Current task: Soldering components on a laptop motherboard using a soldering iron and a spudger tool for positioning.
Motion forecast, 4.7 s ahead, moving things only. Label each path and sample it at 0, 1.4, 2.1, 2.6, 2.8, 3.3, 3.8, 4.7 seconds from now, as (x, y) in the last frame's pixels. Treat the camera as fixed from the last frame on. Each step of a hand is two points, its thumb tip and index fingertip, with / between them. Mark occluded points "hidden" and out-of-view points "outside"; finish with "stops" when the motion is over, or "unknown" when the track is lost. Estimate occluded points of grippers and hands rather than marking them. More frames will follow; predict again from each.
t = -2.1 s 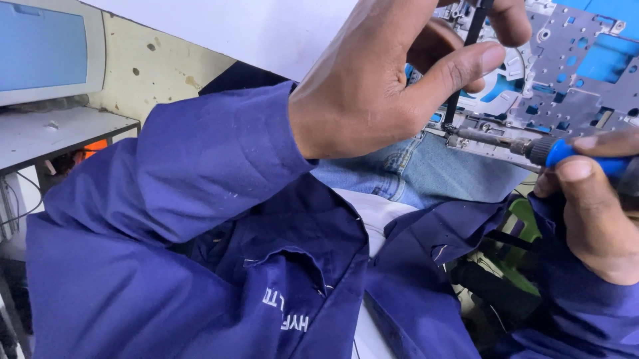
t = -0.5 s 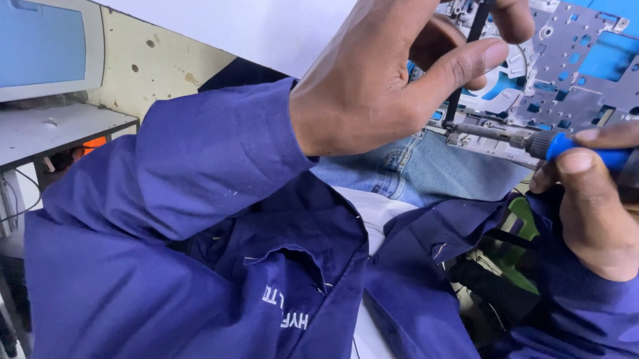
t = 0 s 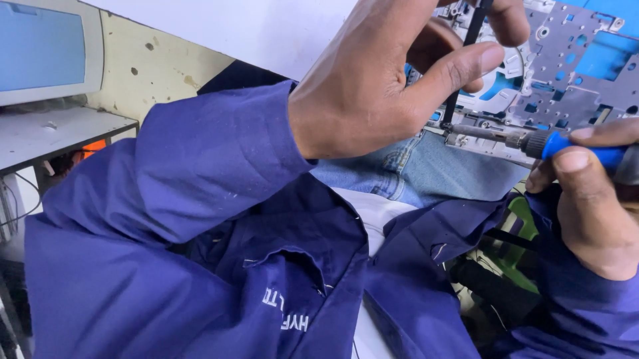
right hand: (569, 150)/(579, 133) (582, 157)/(585, 136) (572, 148)/(576, 136) (583, 150)/(586, 136) (576, 150)/(582, 134) (576, 148)/(582, 133) (583, 148)/(586, 134) (572, 145)/(579, 132)

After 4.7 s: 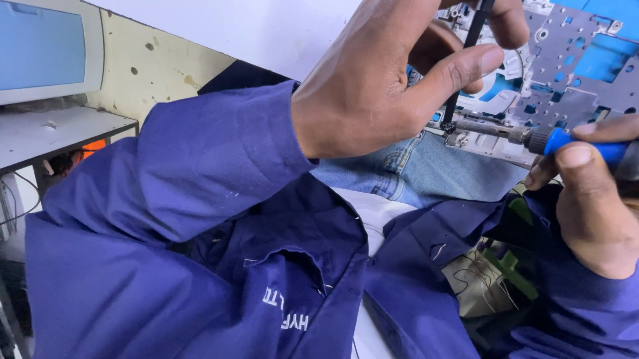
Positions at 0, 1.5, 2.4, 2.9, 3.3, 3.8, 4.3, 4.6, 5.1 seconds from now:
blue-handled soldering iron: (543, 140) (541, 141) (545, 150) (543, 155) (536, 154) (538, 153) (541, 154) (538, 150) (537, 149)
left hand: (501, 50)/(516, 11) (493, 54)/(503, 18) stops
right hand: (571, 145)/(578, 132) (570, 147)/(579, 132) (578, 155)/(583, 138) (572, 160)/(576, 150) (562, 161)/(575, 146) (567, 159)/(576, 146) (564, 162)/(577, 148) (562, 158)/(572, 146) (560, 157)/(575, 146)

